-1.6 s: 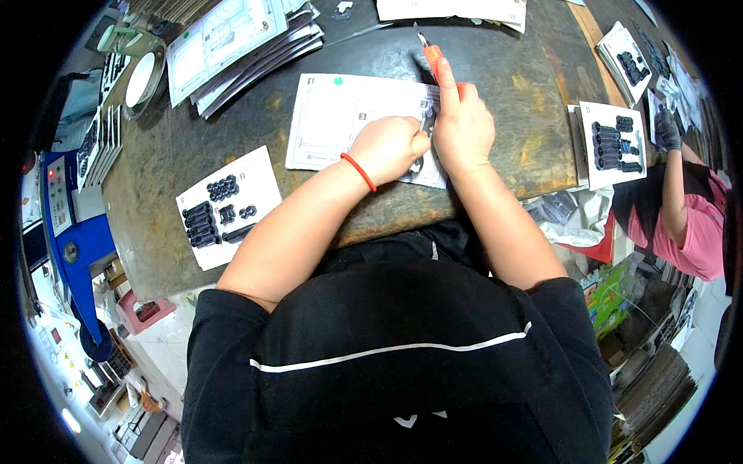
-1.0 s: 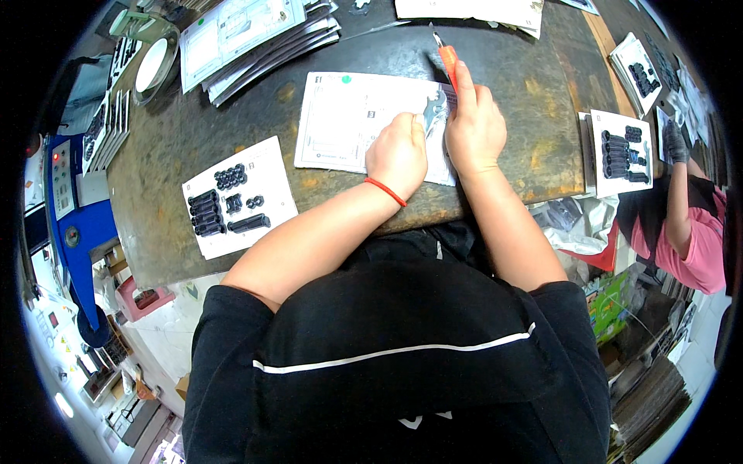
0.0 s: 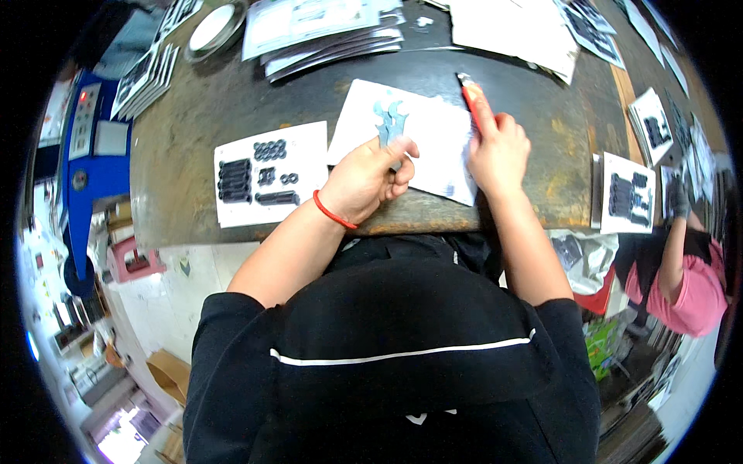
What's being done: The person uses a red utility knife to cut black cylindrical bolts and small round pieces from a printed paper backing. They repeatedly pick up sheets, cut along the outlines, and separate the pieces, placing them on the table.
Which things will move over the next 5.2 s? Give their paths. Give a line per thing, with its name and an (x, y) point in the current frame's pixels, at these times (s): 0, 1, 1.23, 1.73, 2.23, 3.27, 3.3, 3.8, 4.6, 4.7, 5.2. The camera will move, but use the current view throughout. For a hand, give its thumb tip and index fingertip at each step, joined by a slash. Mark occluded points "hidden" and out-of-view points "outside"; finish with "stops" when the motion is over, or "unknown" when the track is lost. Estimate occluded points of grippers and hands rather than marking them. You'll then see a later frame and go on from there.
red utility knife: (479, 109) (495, 115) stops
flat silver wrench: (391, 133) (367, 199) (361, 190) (349, 168) (348, 165) (348, 165) (348, 165) (316, 157) (214, 150) (212, 144) (190, 148)
printed backing card with green dot: (409, 139) (343, 138) stops
white card with bolts and nuts: (272, 174) (272, 174) (272, 174) (272, 174) (272, 174) (287, 174) (286, 175) (258, 171) (188, 160) (187, 154) (174, 153)
left hand: (402, 138)/(415, 156) (355, 215)/(354, 245) (346, 212)/(355, 236) (341, 234)/(341, 216) (286, 222)/(281, 214) (249, 213)/(239, 209) (249, 213)/(239, 209) (232, 212)/(229, 209) (169, 194)/(170, 194) (167, 190)/(167, 190) (222, 207)/(209, 196)
right hand: (483, 134)/(482, 99) (356, 194)/(342, 185) (348, 177)/(339, 171) (335, 152)/(328, 147) (339, 142)/(332, 131) (362, 126)/(361, 120) (360, 127)/(359, 122) (323, 119)/(322, 113) (222, 113)/(225, 107) (221, 108)/(225, 99) (361, 98)/(359, 87)

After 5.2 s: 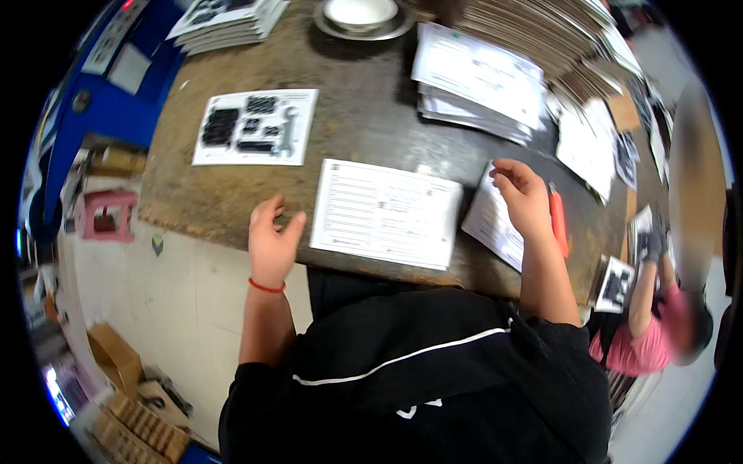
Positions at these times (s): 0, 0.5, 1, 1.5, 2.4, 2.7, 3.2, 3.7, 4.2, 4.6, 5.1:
red utility knife: (558, 220) (547, 208) (552, 221) (546, 227) (543, 238) (559, 250) (557, 249) (569, 295) (576, 272) (561, 256) (560, 288)
printed backing card with green dot: (499, 218) (521, 228) (479, 58) (507, 76) (487, 69) stops
shrink-wrapped hardware card with green dot: hidden hidden (621, 161) (621, 161) (621, 161) (621, 161) (630, 160) (561, 223) (553, 267) (528, 245) (525, 247)
bunch of long black bolts: hidden hidden (618, 155) (618, 155) (618, 155) (618, 155) (625, 147) (573, 188) (567, 254) (551, 247) (547, 260)
left hand: (298, 218)/(279, 197) (470, 214)/(450, 185) (417, 49)/(396, 23) (488, 111)/(517, 66) (548, 133)/(542, 118) (610, 164)/(600, 163) (621, 148)/(619, 148) (582, 149)/(576, 158) (533, 272)/(542, 253) (477, 312)/(491, 280) (469, 304)/(485, 265)
right hand: (496, 177)/(493, 164) (545, 228)/(552, 220) (545, 240)/(557, 230) (543, 247)/(554, 235) (537, 254)/(547, 241) (549, 259)/(561, 249) (545, 260)/(557, 251) (551, 297)/(570, 287) (563, 284)/(571, 277) (549, 273)/(555, 268) (542, 306)/(549, 287)

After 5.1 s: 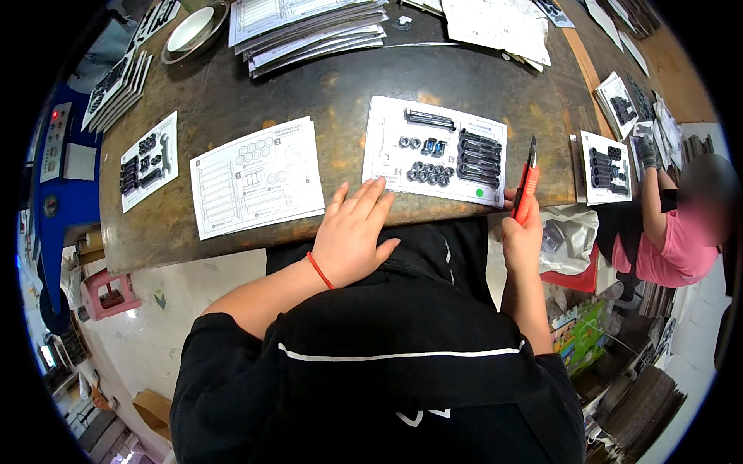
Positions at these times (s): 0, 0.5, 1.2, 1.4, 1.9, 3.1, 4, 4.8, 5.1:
red utility knife: (526, 190) (509, 182) (508, 140) (519, 181) (410, 226) (439, 120) (466, 139) (447, 189) (444, 218)
shrink-wrapped hardware card with green dot: (435, 152) (430, 150) (424, 161) (423, 158) (424, 161) stops
bunch of long black bolts: (479, 158) (461, 181) (400, 178) (392, 159) (389, 154) (390, 156) stops
left hand: (393, 246)/(389, 192) (416, 243)/(410, 191) (393, 246)/(375, 193) (374, 199)/(355, 154) (356, 193)/(356, 156) (385, 190)/(357, 136) (383, 188)/(358, 137) stops
right hand: (507, 221)/(509, 194) (497, 205)/(502, 182) (498, 170)/(497, 148) (510, 209)/(508, 188) (425, 252)/(408, 214) (452, 122)/(434, 107) (481, 145)/(464, 127) (458, 208)/(453, 181) (457, 234)/(452, 205)

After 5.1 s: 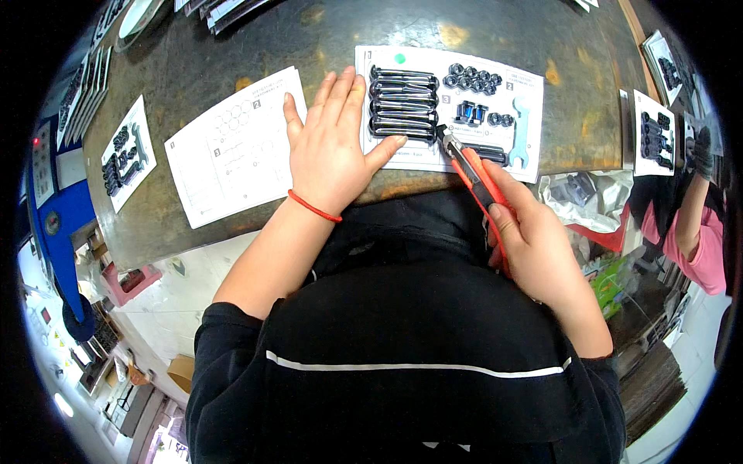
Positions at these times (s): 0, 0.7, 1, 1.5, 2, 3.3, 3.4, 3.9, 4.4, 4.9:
red utility knife: (477, 186) (492, 166) (494, 159) (513, 145) (536, 118) (584, 195) (570, 194) (546, 164) (530, 91) (486, 46)
shrink-wrapped hardware card with green dot: (449, 113) (449, 113) (449, 113) (451, 113) (443, 85) (448, 87) (449, 92) stops
bunch of long black bolts: (403, 104) (403, 104) (403, 104) (407, 126) (428, 134) (457, 134) (459, 137) (445, 123) (430, 110) (426, 104)
left hand: (397, 139)/(358, 81) (362, 78)/(368, 56) (359, 106)/(358, 84) (378, 109)/(373, 77) (381, 152)/(370, 121) (455, 88)/(452, 45) (457, 91)/(448, 43) (482, 166)/(492, 104) (451, 146)/(424, 84) (431, 142)/(408, 76)
right hand: (493, 209)/(487, 168) (487, 200)/(488, 168) (493, 191)/(492, 163) (507, 167)/(505, 154) (538, 121)/(532, 95) (584, 214)/(590, 181) (568, 215)/(577, 182) (543, 192)/(552, 159) (526, 115)/(541, 84) (487, 69)/(504, 41)

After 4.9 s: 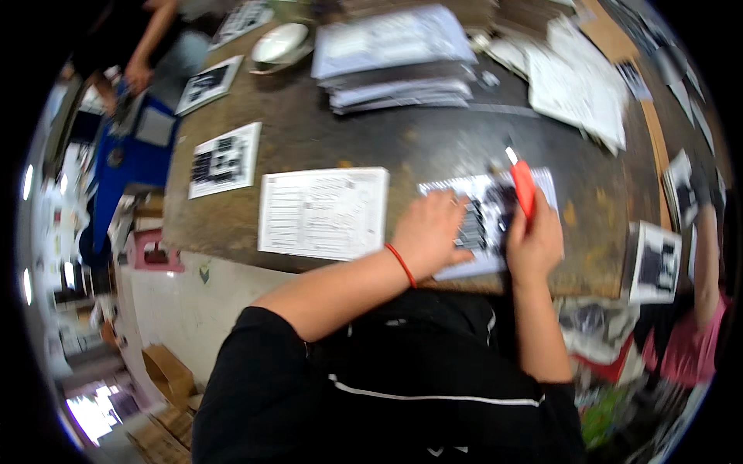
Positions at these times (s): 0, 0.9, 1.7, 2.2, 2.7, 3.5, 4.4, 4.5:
red utility knife: (524, 189) (520, 188) (519, 188) (530, 189) (495, 301) (490, 305) (505, 237) (507, 237)
bunch of long black bolts: (469, 227) (469, 226) (469, 221) (468, 221) (467, 224) (451, 181) (285, 214) (285, 213)
left hand: (465, 256)/(462, 201) (455, 242)/(468, 196) (453, 240)/(473, 194) (453, 240)/(473, 193) (453, 242)/(473, 197) (443, 211)/(462, 167) (287, 235)/(291, 187) (286, 234)/(291, 187)
right hand: (520, 207)/(537, 187) (515, 210)/(533, 189) (518, 211)/(534, 189) (524, 213)/(544, 190) (504, 316)/(503, 285) (500, 322)/(500, 291) (493, 254)/(516, 228) (495, 254)/(517, 229)

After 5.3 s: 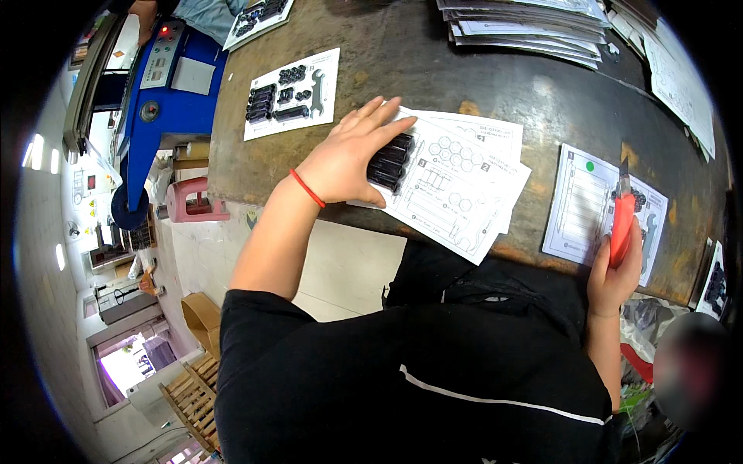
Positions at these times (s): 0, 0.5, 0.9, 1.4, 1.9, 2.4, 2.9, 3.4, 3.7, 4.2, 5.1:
red utility knife: (622, 226) (624, 223) (495, 163) (485, 166) (479, 163) (480, 161) (639, 190) (651, 260) (618, 273) (643, 273) (623, 312)
shrink-wrapped hardware card with green dot: (606, 215) (606, 215) (606, 215) (606, 215) (606, 215) (606, 215) (606, 215) (613, 202) (616, 178) (597, 207) (600, 203)
white card with printed outlines: (439, 183) (435, 156) (438, 152) (440, 155) (438, 150) (434, 151) stops
left hand: (378, 197)/(415, 121) (401, 203)/(415, 111) (399, 184)/(384, 127) (397, 182)/(391, 123) (402, 191)/(376, 121) (397, 177)/(353, 125) (512, 239)/(514, 166) (581, 220)/(597, 183) (618, 180)/(621, 139) (579, 209)/(606, 197) (605, 220)/(607, 180)
right hand: (611, 241)/(634, 219) (612, 239)/(636, 217) (503, 192)/(505, 144) (483, 206)/(492, 147) (480, 203)/(489, 147) (483, 196)/(491, 142) (626, 223)/(644, 183) (631, 285)/(648, 256) (604, 302)/(615, 264) (642, 289)/(651, 254) (634, 326)/(635, 296)

